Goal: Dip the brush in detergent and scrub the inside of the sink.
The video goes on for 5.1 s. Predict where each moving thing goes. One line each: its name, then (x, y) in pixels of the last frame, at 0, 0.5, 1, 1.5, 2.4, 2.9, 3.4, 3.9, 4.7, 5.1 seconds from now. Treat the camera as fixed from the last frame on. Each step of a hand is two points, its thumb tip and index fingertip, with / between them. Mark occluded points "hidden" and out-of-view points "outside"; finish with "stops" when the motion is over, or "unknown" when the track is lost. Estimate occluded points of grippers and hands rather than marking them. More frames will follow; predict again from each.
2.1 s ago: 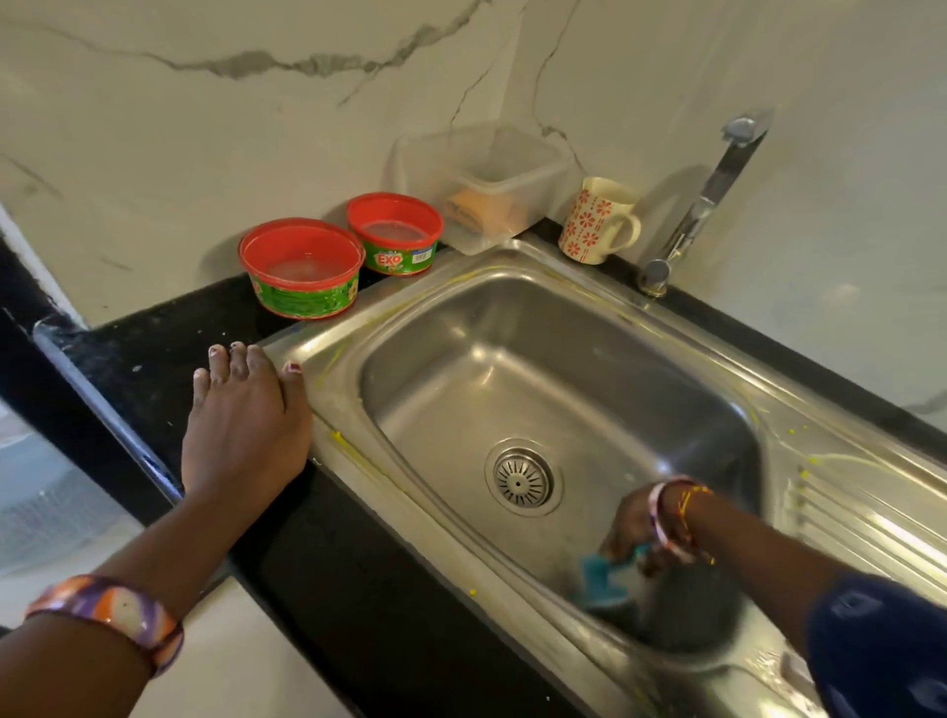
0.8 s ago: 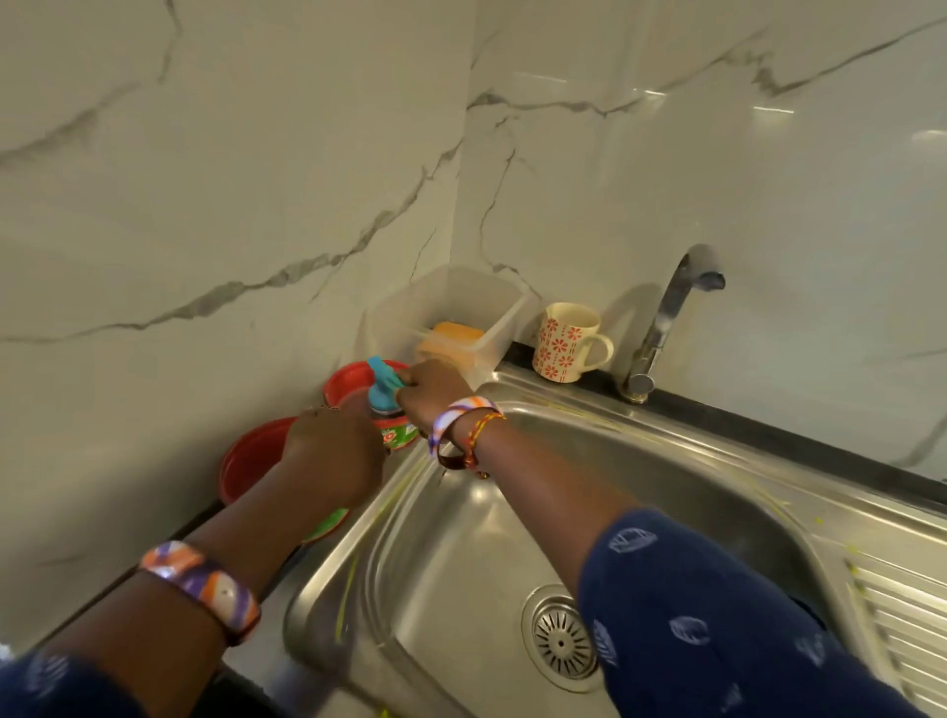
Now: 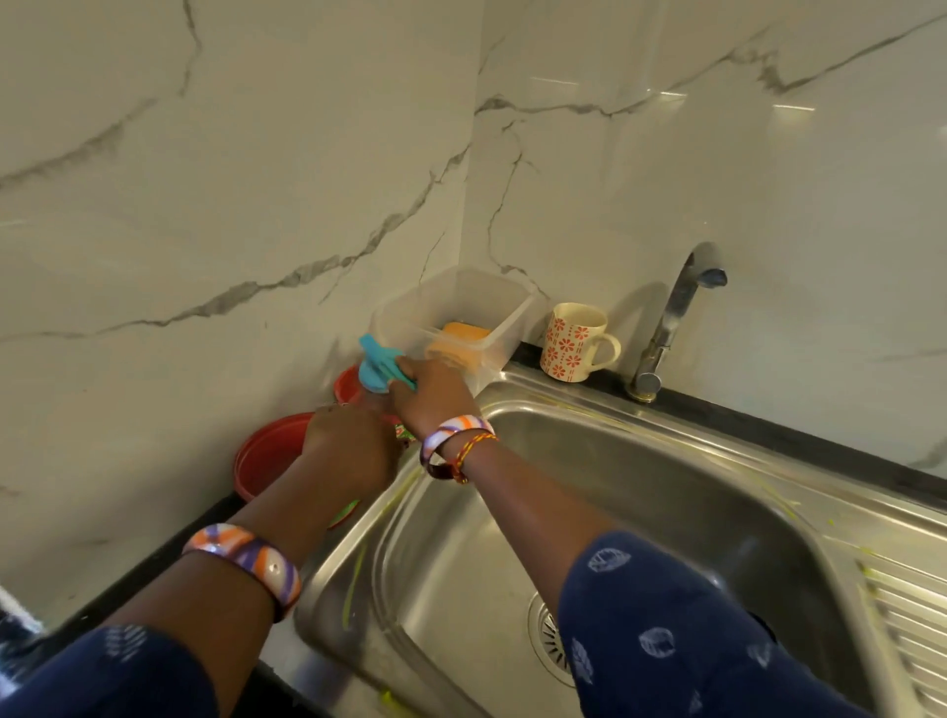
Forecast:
blue dish scrub brush: (380, 369) (761, 455) (572, 393) (831, 485) (660, 428) (651, 425) (564, 388) (761, 461) (700, 443) (757, 461)
left hand: (398, 429)/(386, 427) (484, 454)/(454, 432) (445, 474)/(417, 437) (446, 461)/(411, 465) (463, 459)/(420, 463) (464, 463)/(418, 469) (456, 470)/(410, 449) stops
right hand: (397, 377)/(396, 359) (781, 468)/(767, 472) (576, 403)/(575, 405) (857, 498)/(858, 517) (697, 448)/(682, 451) (669, 433)/(663, 439) (594, 392)/(595, 398) (788, 466)/(784, 471) (719, 457)/(709, 460) (788, 471)/(780, 474)

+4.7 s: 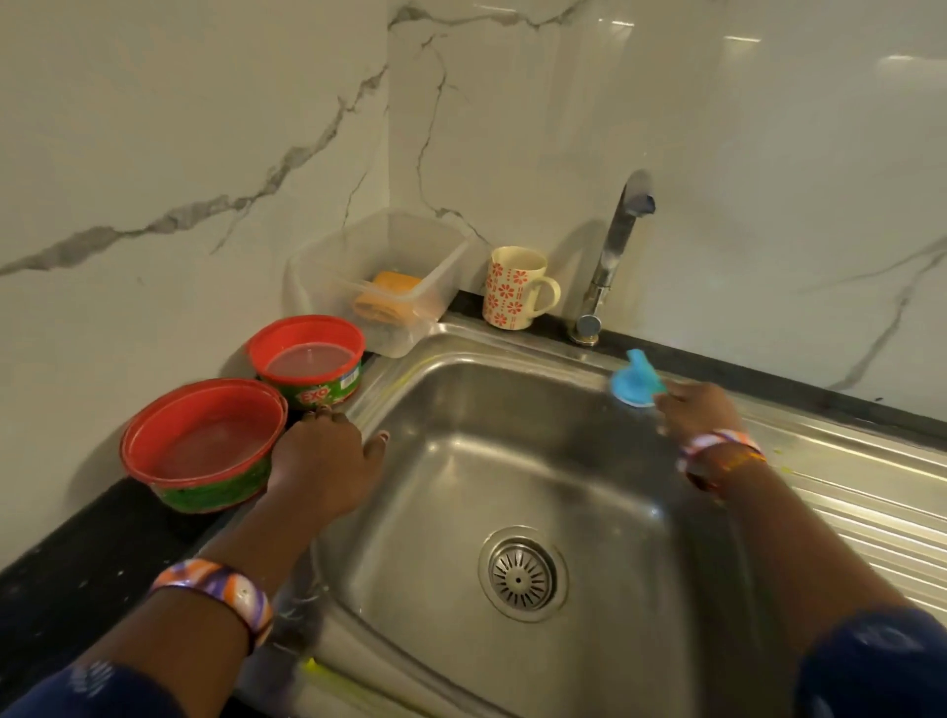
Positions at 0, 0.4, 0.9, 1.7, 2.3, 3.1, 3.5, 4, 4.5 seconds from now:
blue dish scrub brush: (638, 382) (691, 395) (458, 320) (627, 376) (462, 321) (770, 422) (506, 339) (641, 379) (652, 384)
left hand: (384, 423)/(337, 420) (388, 429)/(337, 417) (390, 444)/(336, 398) (396, 435)/(336, 408) (396, 436)/(343, 404) (393, 432)/(339, 418) (395, 435)/(340, 408) (397, 433)/(344, 427) (398, 435)/(345, 412)
right hand: (655, 395)/(646, 399) (718, 403)/(712, 406) (484, 322)/(481, 316) (631, 369)/(625, 368) (469, 303)/(475, 315) (788, 415)/(793, 421) (512, 341)/(511, 329) (664, 386)/(656, 369) (660, 379)/(658, 382)

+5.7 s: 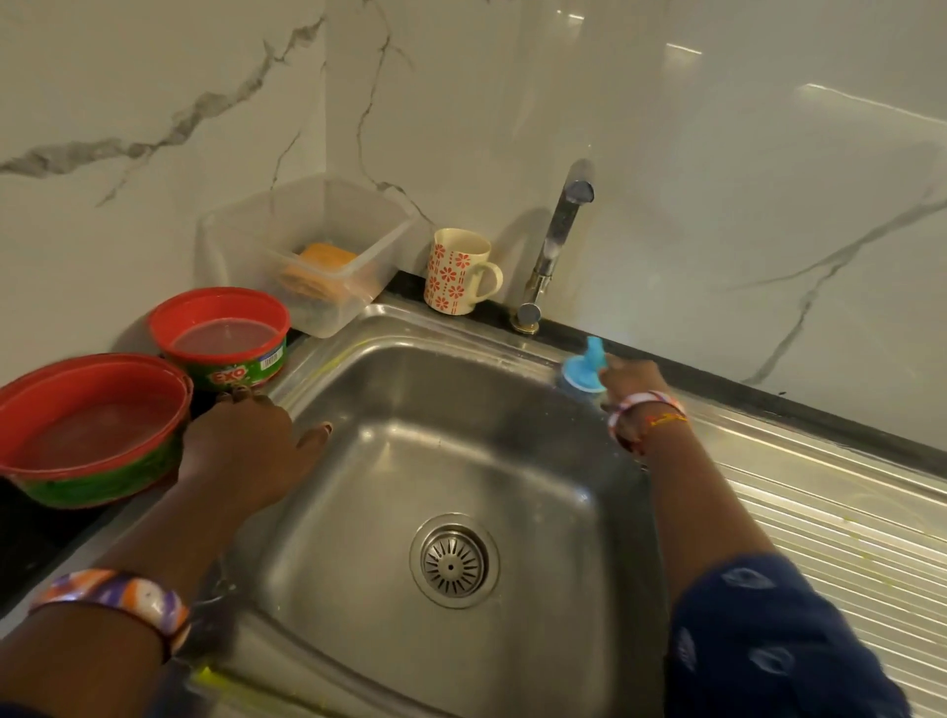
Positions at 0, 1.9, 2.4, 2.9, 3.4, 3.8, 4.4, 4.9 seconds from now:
blue dish scrub brush: (587, 369) hidden hidden (730, 423) (500, 339) (716, 421) (227, 317) (206, 324)
left hand: (331, 415)/(270, 411) (318, 415)/(248, 400) (315, 416)/(247, 399) (340, 413)/(270, 453) (323, 408)/(261, 434) (347, 418)/(304, 419) (267, 400)/(221, 352) (262, 401)/(225, 361)

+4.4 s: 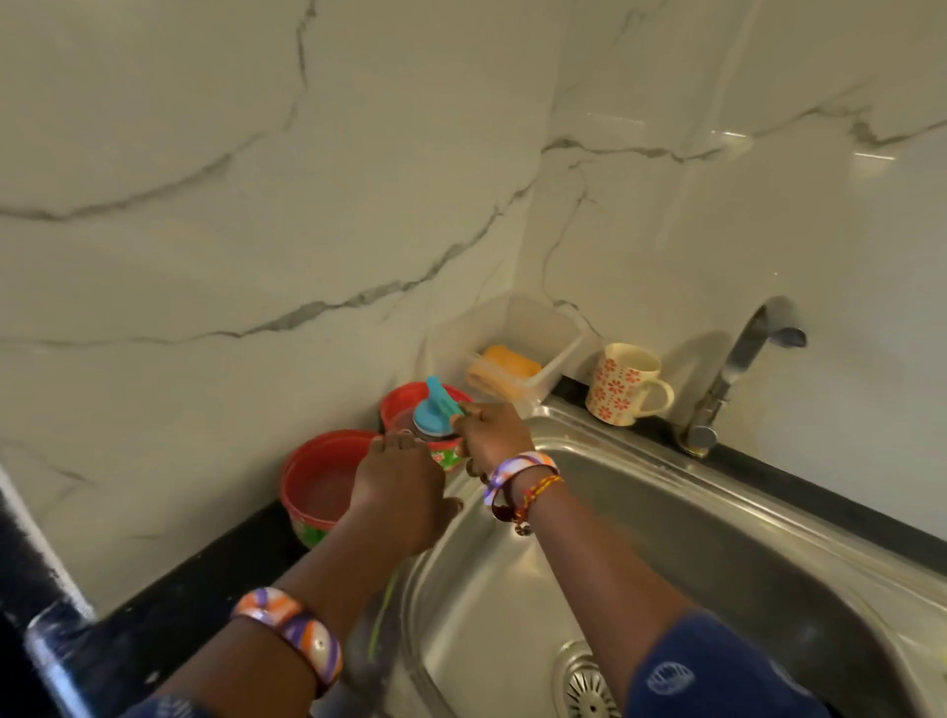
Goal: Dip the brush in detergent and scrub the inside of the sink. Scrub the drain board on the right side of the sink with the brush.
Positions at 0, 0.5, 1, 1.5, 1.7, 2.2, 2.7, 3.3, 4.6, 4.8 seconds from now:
blue dish scrub brush: (438, 410) (419, 414) (567, 401) (911, 585) outside outside outside outside (885, 570) (918, 614)
left hand: (461, 488)/(428, 438) (456, 488)/(429, 446) (490, 499)/(463, 465) outside/(820, 683) outside outside outside outside outside/(885, 704) outside/(879, 701)
right hand: (450, 416)/(438, 418) (437, 422)/(427, 425) (618, 443)/(597, 435) (941, 620)/(911, 599) outside outside outside outside (938, 582)/(913, 571) outside/(930, 568)

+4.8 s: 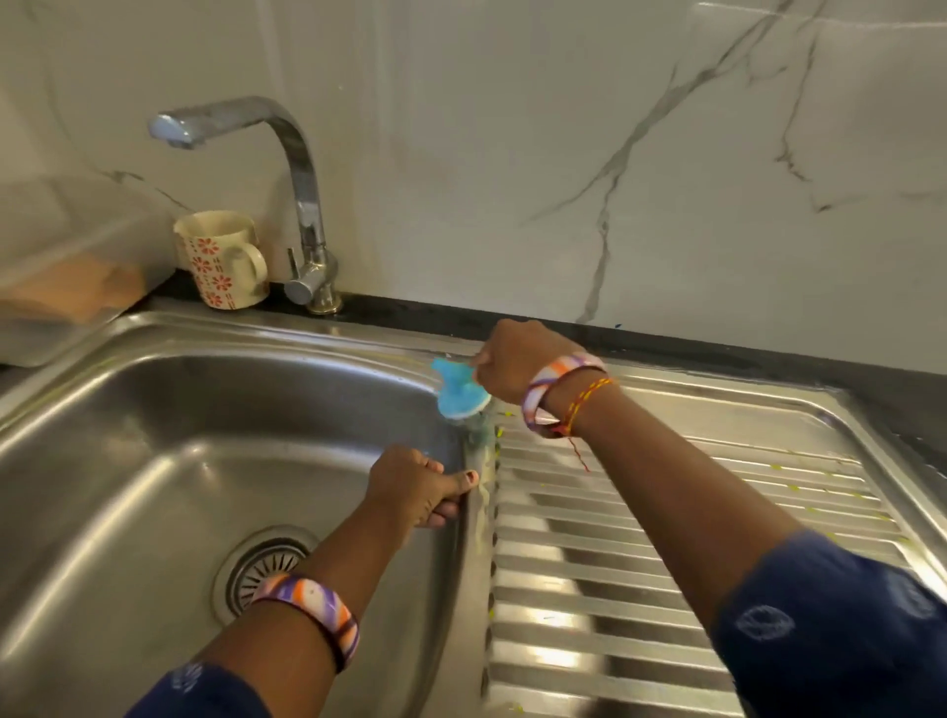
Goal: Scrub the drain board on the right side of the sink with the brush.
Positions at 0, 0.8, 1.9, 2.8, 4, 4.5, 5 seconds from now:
blue dish scrub brush: (462, 389) (335, 346) (549, 359) (500, 335) (723, 378) (513, 362) (807, 412)
left hand: (476, 473)/(443, 472) (449, 466)/(412, 460) (311, 406)/(318, 346) (420, 415)/(435, 390) (399, 405)/(434, 352) (418, 418)/(447, 374) (424, 414)/(447, 379)
right hand: (477, 353)/(474, 347) (353, 337)/(361, 330) (579, 370)/(555, 348) (542, 344)/(535, 330) (755, 370)/(750, 374) (542, 336)/(542, 345) (839, 394)/(858, 418)

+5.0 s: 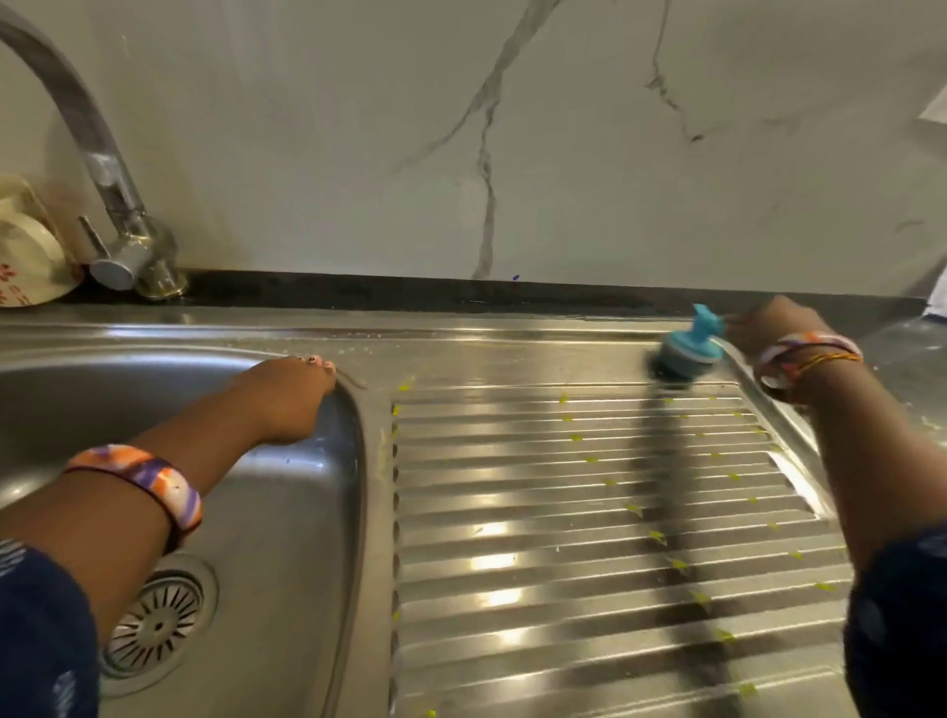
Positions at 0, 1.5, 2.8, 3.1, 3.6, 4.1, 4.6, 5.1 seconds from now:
blue dish scrub brush: (694, 345) (368, 362) (674, 361) (579, 359) (504, 350) (549, 332) (535, 329) (556, 324)
left hand: (309, 402)/(334, 358) (307, 396)/(338, 351) (349, 364)/(331, 367) (351, 369)/(332, 374) (294, 379)/(329, 356) (306, 392)/(328, 355) (302, 391)/(328, 348) (308, 397)/(329, 356)
right hand: (719, 325)/(736, 345) (392, 344)/(395, 339) (710, 351)/(705, 350) (607, 341)/(602, 341) (552, 338)/(543, 334) (570, 330)/(578, 336) (589, 322)/(584, 327) (566, 321)/(569, 322)

